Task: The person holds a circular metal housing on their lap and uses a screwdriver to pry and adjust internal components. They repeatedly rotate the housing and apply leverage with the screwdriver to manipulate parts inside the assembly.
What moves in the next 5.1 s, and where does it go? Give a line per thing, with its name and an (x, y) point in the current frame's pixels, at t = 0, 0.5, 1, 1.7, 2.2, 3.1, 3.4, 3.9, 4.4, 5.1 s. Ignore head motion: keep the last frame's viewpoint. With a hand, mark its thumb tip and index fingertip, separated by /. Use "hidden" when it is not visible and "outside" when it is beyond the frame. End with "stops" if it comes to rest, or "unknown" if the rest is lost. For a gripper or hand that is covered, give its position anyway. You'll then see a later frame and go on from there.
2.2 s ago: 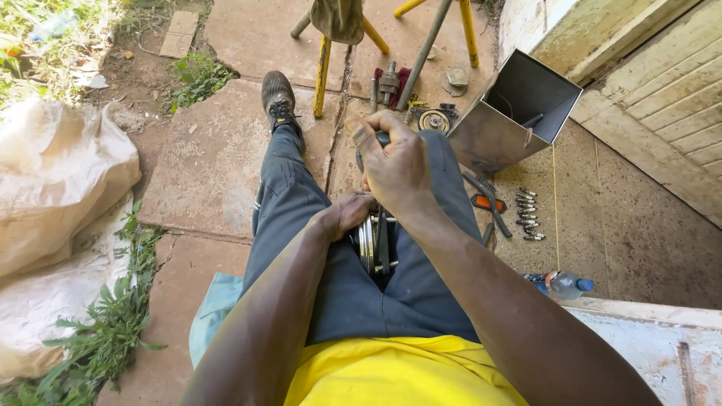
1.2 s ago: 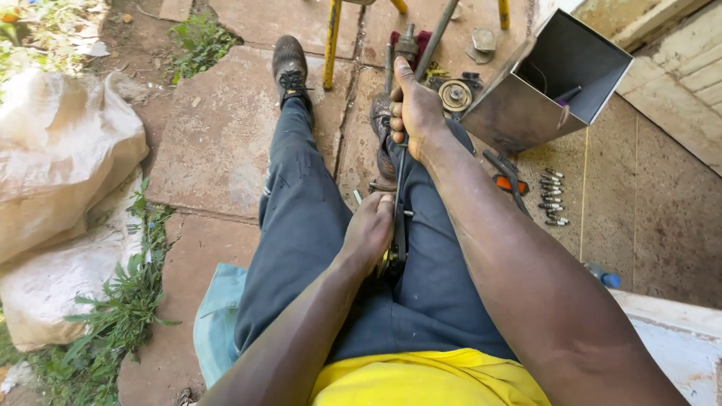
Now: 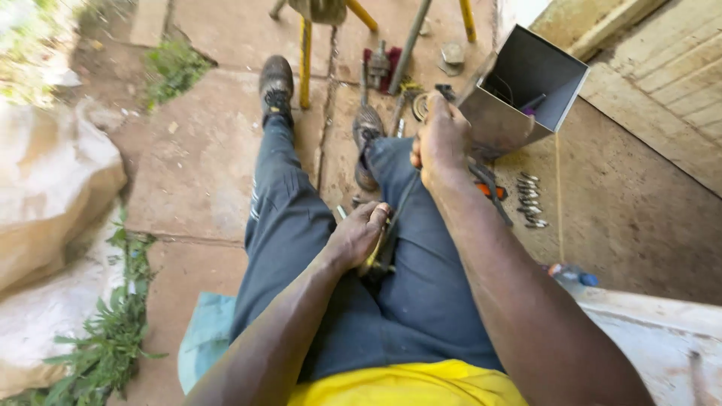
circular metal housing with studs: (378, 254) (380, 246) (392, 279) (388, 306) (390, 303) (409, 319) (458, 240) (472, 213) (485, 214) (511, 210)
long black-handled screwdriver: (412, 183) (403, 164) (384, 167) (394, 192) (411, 207) (412, 222) (469, 89) (467, 77) (500, 97) (549, 107)
left hand: (379, 201)/(389, 212) (394, 209)/(386, 207) (411, 227)/(394, 226) (386, 232)/(389, 260) (393, 230)/(393, 269) (435, 325)/(401, 234) (480, 226)/(460, 163) (513, 177)/(474, 135) (477, 182)/(468, 177) (516, 177)/(497, 197)
right hand: (429, 94)/(423, 115) (402, 99)/(399, 113) (353, 100)/(358, 114) (370, 102)/(376, 123) (411, 98)/(411, 124) (370, 64)/(367, 97) outside outside outside/(501, 15) (585, 14)/(568, 30)

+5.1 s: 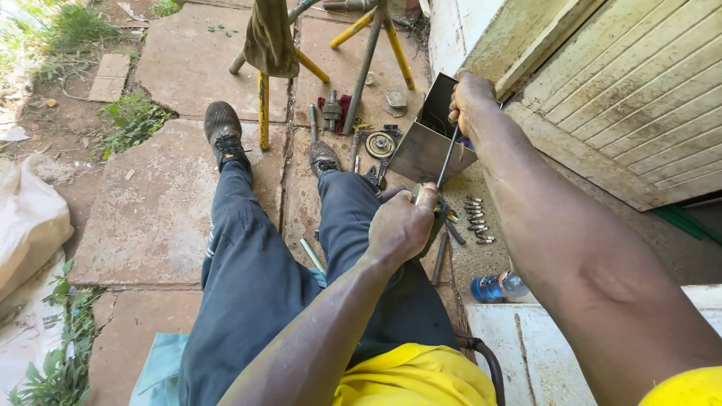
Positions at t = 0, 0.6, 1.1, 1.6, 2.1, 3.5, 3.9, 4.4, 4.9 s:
circular metal housing with studs: (430, 221) (382, 185) (373, 201) (366, 203) (344, 209) (354, 212) (348, 215) (352, 216) (348, 209)
long black-handled screwdriver: (453, 142) (433, 116) (383, 126) (365, 118) (332, 121) (375, 141) (374, 150) (358, 143) (380, 124)
left hand: (427, 192)/(420, 213) (414, 201)/(387, 209) (359, 152)/(366, 154) (361, 153)/(373, 158) (338, 168)/(348, 184) (357, 169)/(355, 183) (355, 167)/(351, 176) (356, 158)/(356, 168) (368, 155)/(374, 155)
right hand: (463, 75)/(454, 86) outside/(453, 10) (363, 4)/(361, 34) outside/(330, 23) (282, 7)/(283, 34) (348, 43)/(349, 72) (370, 39)/(365, 64) (336, 25)/(337, 49) (375, 15)/(378, 36)

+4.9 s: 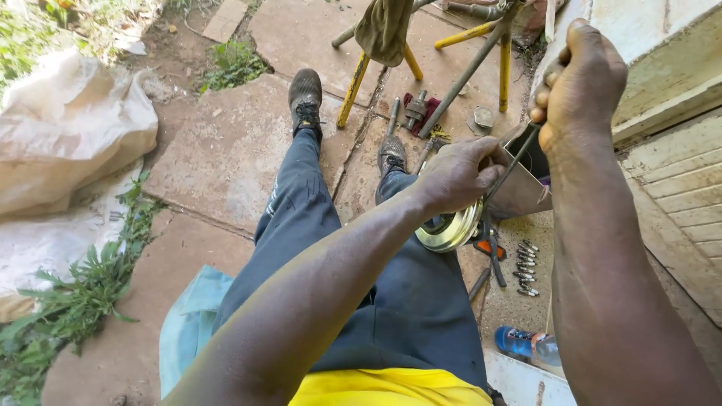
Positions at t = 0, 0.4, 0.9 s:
long black-handled screwdriver: (527, 143) (512, 148) (511, 151)
left hand: (496, 170)/(501, 172) (503, 148)/(487, 180) (497, 153)/(480, 170)

